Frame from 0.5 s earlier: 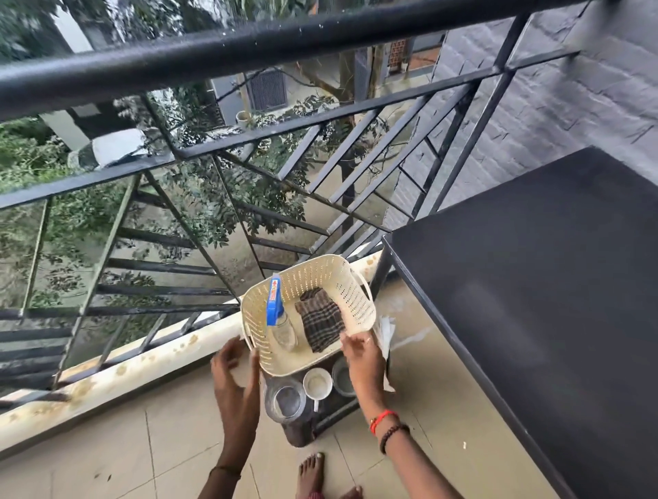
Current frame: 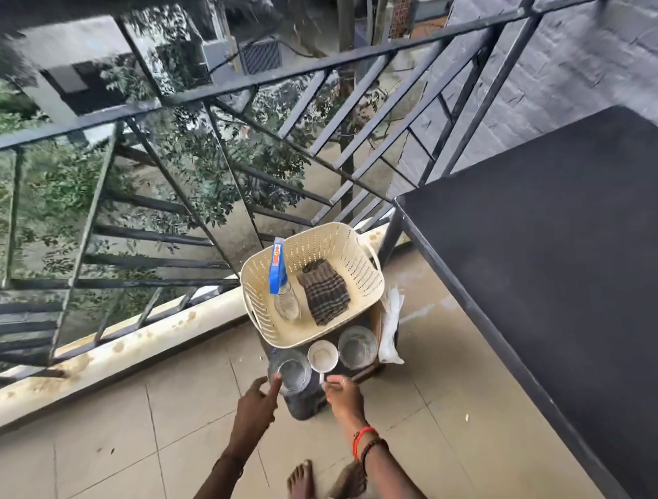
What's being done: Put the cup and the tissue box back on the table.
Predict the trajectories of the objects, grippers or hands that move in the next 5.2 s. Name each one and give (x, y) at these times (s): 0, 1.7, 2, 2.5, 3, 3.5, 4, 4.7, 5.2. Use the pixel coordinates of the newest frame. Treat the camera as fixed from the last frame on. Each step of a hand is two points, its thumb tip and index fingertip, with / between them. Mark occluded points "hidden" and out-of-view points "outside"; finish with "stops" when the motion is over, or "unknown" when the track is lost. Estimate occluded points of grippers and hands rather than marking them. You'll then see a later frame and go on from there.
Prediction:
clear glass mug: (291, 372) (423, 319) (599, 330) outside outside outside outside outside outside
small white cup: (323, 357) (568, 369) outside outside outside outside outside outside outside
left hand: (279, 376)/(270, 380) (402, 310)/(406, 334) (602, 316)/(613, 356) outside outside outside outside outside (571, 246)/(588, 274)
right hand: (320, 388)/(318, 386) (531, 396)/(526, 402) outside outside outside outside outside outside outside

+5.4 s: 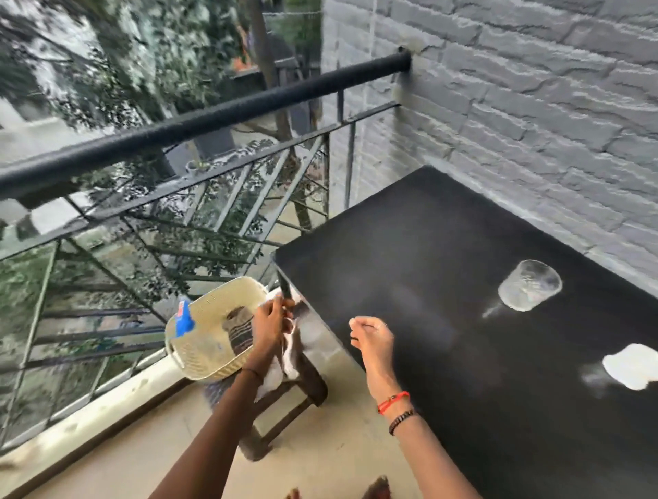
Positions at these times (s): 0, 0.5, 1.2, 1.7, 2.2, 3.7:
clear glass mug: (263, 371) (263, 371) (263, 369) (257, 381) (247, 358) (570, 377)
wooden tissue holder with white tissues: (290, 348) (290, 348) (287, 345) (288, 346) (275, 336) outside
left hand: (279, 295)/(293, 308) (245, 384)/(243, 394) (253, 374)/(256, 388) (244, 388)/(245, 397) (233, 353)/(229, 364) (542, 359)/(541, 371)
right hand: (353, 324)/(354, 322) (299, 356)/(298, 360) (276, 350)/(294, 346) (283, 349)/(298, 346) (269, 338)/(290, 331) outside

